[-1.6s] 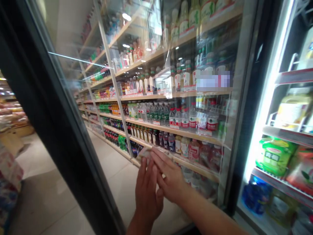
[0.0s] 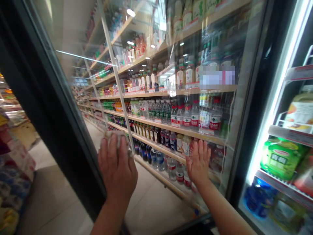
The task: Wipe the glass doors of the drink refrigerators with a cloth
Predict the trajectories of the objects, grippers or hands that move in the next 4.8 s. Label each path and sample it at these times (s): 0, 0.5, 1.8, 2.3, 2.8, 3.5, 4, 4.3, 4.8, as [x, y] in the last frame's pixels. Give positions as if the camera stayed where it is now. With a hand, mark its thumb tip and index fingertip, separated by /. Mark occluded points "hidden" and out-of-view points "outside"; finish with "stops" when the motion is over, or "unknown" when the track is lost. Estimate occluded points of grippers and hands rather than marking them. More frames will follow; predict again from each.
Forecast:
small pale patterned cloth: [116, 141] [125, 152] [104, 161] [152, 169] [176, 183] [166, 179] [165, 189] [126, 156] [143, 168]
left hand: [133, 156]/[128, 142] [136, 168]/[137, 154] [126, 171]/[118, 158] [153, 183]/[161, 170] [175, 194]/[183, 182] [164, 192]/[173, 180] [161, 198]/[170, 185] [136, 172]/[137, 159] [144, 184]/[150, 171]

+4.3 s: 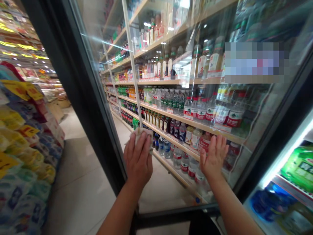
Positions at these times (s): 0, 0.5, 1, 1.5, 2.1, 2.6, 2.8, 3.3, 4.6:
small pale patterned cloth: [142, 137] [156, 151] [182, 170] [153, 181] [148, 182] [140, 182] [152, 211] [176, 190] [129, 158]
left hand: [149, 153]/[153, 141] [155, 165]/[163, 155] [178, 181]/[188, 172] [153, 187]/[159, 178] [150, 189]/[156, 181] [149, 188]/[140, 181] [159, 210]/[149, 206] [175, 203]/[182, 194] [142, 169]/[133, 159]

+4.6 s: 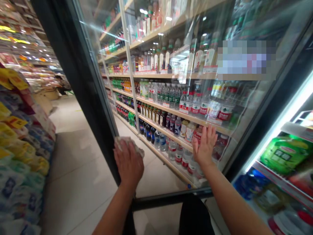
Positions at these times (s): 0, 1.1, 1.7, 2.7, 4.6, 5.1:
small pale patterned cloth: [127, 146] [220, 131] [196, 126] [171, 137] [181, 119] [243, 125]
left hand: [139, 156]/[131, 146] [151, 150]/[150, 140] [152, 145]/[148, 137] [142, 160]/[134, 146] unknown
right hand: [195, 139]/[205, 128] [208, 136]/[220, 126] [189, 136]/[194, 124] [173, 147]/[166, 139] [180, 132]/[176, 119] [237, 124]/[255, 117]

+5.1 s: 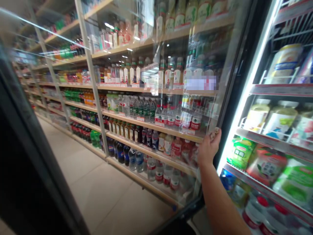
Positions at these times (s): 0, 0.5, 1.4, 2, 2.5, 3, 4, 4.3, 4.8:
small pale patterned cloth: [213, 136] [156, 145] [146, 166] [179, 123] [183, 157] [157, 166] [181, 134] [212, 136] [196, 124]
right hand: [209, 135]/[220, 128] [161, 157]/[155, 146] [152, 181]/[139, 177] [174, 137]/[177, 119] [183, 167]/[181, 157] [161, 178]/[155, 166] [181, 144]/[182, 131] [209, 139]/[215, 129] [192, 134]/[197, 118]

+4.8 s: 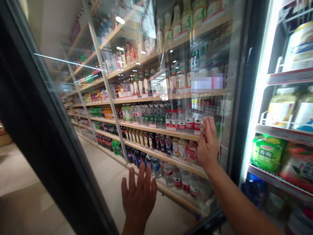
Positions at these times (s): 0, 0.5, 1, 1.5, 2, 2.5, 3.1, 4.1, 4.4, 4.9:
small pale patterned cloth: [205, 126] [150, 147] [152, 144] [206, 132] [220, 133] [171, 150] [156, 184] [135, 172] [138, 172] [145, 182]
left hand: [151, 176]/[149, 167] [152, 179]/[149, 169] [152, 179]/[149, 169] [152, 177]/[148, 167] [151, 177]/[149, 167] [153, 179]/[150, 168] [161, 196]/[156, 177] [141, 184]/[146, 171] [140, 186]/[146, 172] [147, 195]/[153, 181]
right hand: [202, 136]/[205, 120] [157, 158]/[146, 145] [158, 155]/[145, 144] [205, 142]/[206, 129] [217, 138]/[223, 126] [174, 164]/[168, 152] [178, 174]/[179, 158] [184, 168]/[190, 156] stops

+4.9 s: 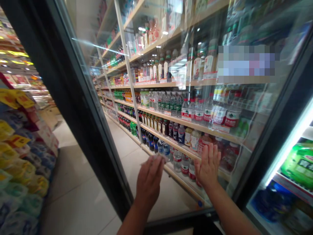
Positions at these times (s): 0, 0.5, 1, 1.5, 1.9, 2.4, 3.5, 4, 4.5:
small pale patterned cloth: [156, 161] [152, 162] [135, 167] [133, 159] [152, 152] [169, 153] [217, 141] [203, 141] [229, 141]
left hand: [157, 172]/[164, 162] [154, 171]/[160, 161] [137, 174]/[138, 165] [135, 166]/[136, 154] [154, 163]/[158, 152] [174, 169]/[175, 159] [156, 161]/[151, 152] stops
right hand: [196, 158]/[206, 148] [196, 158]/[206, 147] [196, 158]/[206, 147] [196, 157]/[206, 147] [196, 157]/[205, 147] [180, 174]/[176, 160] [208, 148]/[223, 137] [199, 153]/[198, 141] [221, 150]/[230, 139]

